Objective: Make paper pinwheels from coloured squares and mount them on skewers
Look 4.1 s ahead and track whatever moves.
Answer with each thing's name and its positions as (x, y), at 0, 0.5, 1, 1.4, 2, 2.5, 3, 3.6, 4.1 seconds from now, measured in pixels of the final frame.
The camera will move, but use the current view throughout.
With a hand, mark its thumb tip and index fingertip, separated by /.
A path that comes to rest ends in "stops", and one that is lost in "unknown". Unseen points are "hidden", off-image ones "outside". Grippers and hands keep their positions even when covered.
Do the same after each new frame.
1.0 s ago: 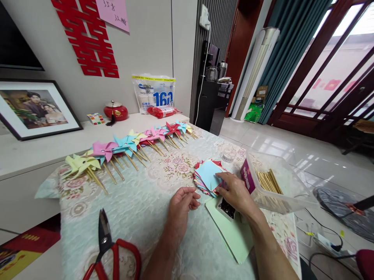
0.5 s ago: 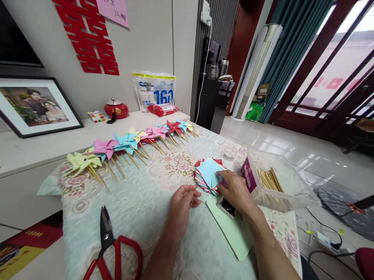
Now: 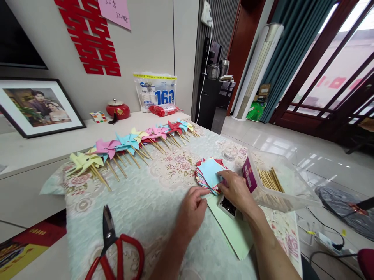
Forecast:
light blue paper square: (211, 172) (211, 172) (211, 171) (210, 169) (202, 180) (213, 173) (191, 184) (190, 187) (197, 194)
left hand: (204, 200)/(209, 192) (210, 205)/(217, 186) (213, 201)/(215, 183) (214, 201)/(215, 183) (182, 179)/(199, 178) (184, 179)/(200, 181) (186, 184)/(188, 174) (191, 187)/(186, 177) (198, 191)/(195, 184)
right hand: (222, 183)/(217, 177) (221, 183)/(216, 176) (222, 183)/(216, 176) (221, 177)/(217, 178) (219, 177)/(211, 177) (232, 172)/(226, 170) (211, 184)/(201, 188) (214, 174)/(211, 166) (202, 193)/(198, 181)

